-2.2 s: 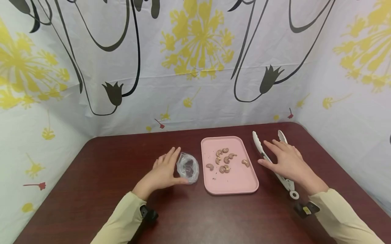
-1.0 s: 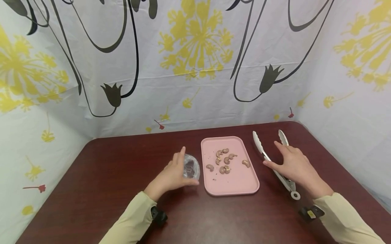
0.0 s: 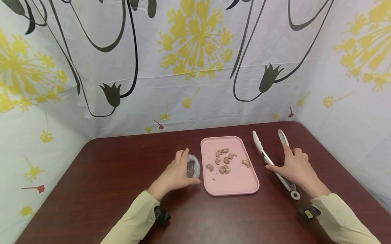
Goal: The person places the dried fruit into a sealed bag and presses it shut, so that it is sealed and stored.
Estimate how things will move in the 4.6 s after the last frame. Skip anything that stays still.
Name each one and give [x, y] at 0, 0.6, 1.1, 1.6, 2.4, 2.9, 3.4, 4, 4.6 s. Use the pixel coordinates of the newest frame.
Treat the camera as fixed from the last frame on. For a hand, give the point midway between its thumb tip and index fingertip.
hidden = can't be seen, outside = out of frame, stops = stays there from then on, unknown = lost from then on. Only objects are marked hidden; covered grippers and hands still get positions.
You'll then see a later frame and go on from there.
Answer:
right hand: [279, 155] [284, 159] [285, 160] [285, 161] [288, 161] [288, 161] [284, 160] [279, 162] [273, 161]

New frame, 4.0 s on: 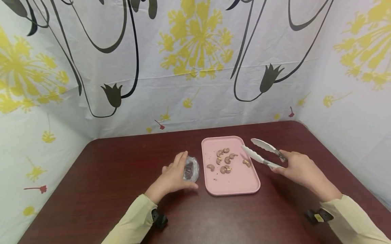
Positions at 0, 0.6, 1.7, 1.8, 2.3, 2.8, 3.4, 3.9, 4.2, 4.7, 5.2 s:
white and steel tongs: [279, 163] [276, 163] [270, 162] [270, 162] [270, 162] [271, 162] [270, 163] [271, 163] [271, 163] [269, 162] [256, 162]
cashew nut: [233, 155] [233, 155] [233, 155] [233, 155] [233, 155] [233, 155] [232, 154] [232, 154] [232, 154] [229, 152] [215, 153]
right hand: [280, 162] [274, 161] [265, 162] [266, 162] [266, 162] [266, 161] [266, 162] [266, 163] [266, 162] [265, 160] [253, 160]

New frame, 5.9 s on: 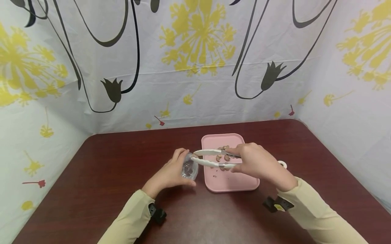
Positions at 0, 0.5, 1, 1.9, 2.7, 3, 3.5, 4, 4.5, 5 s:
white and steel tongs: [235, 159] [226, 161] [226, 162] [241, 162] [261, 166] [268, 168] [273, 172] [270, 171] stops
cashew nut: [195, 155] [188, 160] [188, 161] [189, 167] stops
right hand: [231, 159] [224, 164] [224, 162] [237, 162] [254, 165] [262, 169] [267, 172] [265, 172] stops

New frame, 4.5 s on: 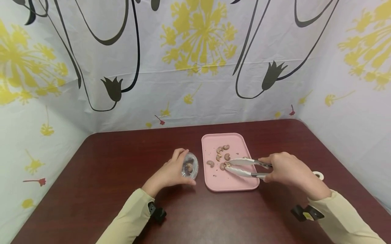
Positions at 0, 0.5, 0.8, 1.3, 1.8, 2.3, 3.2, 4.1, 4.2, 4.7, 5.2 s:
white and steel tongs: [269, 170] [270, 169] [269, 168] [264, 167] [257, 165] [243, 164] [226, 165] [231, 165] [232, 165] [239, 166] [249, 166]
cashew nut: [227, 165] [227, 163] [226, 162] [222, 160] [215, 159] [201, 159] [189, 165] [189, 170] stops
right hand: [264, 171] [264, 170] [264, 169] [260, 167] [252, 165] [240, 163] [225, 165] [230, 166] [231, 166] [236, 166] [246, 166]

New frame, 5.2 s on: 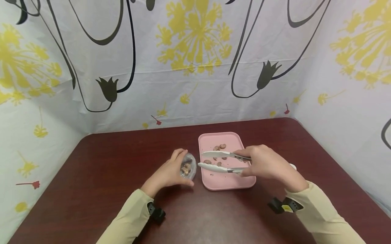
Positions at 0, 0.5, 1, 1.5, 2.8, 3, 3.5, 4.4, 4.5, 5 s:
white and steel tongs: [244, 165] [258, 165] [263, 167] [260, 169] [257, 167] [256, 166] [244, 162] [224, 162] stops
cashew nut: [219, 164] [219, 164] [219, 164] [219, 164] [218, 162] [216, 161] [204, 158] [187, 163] stops
right hand: [241, 164] [254, 165] [258, 168] [255, 171] [253, 169] [252, 167] [243, 163] [223, 164] stops

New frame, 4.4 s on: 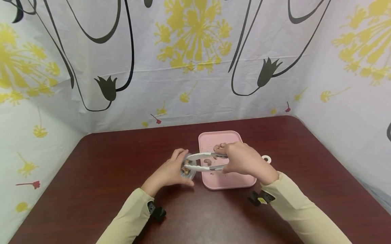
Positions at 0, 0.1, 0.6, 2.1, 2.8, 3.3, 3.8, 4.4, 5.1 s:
white and steel tongs: [224, 161] [223, 161] [223, 162] [242, 160] [256, 160] [263, 160] [265, 157] stops
right hand: [223, 163] [222, 164] [222, 164] [240, 160] [251, 161] [258, 160] stops

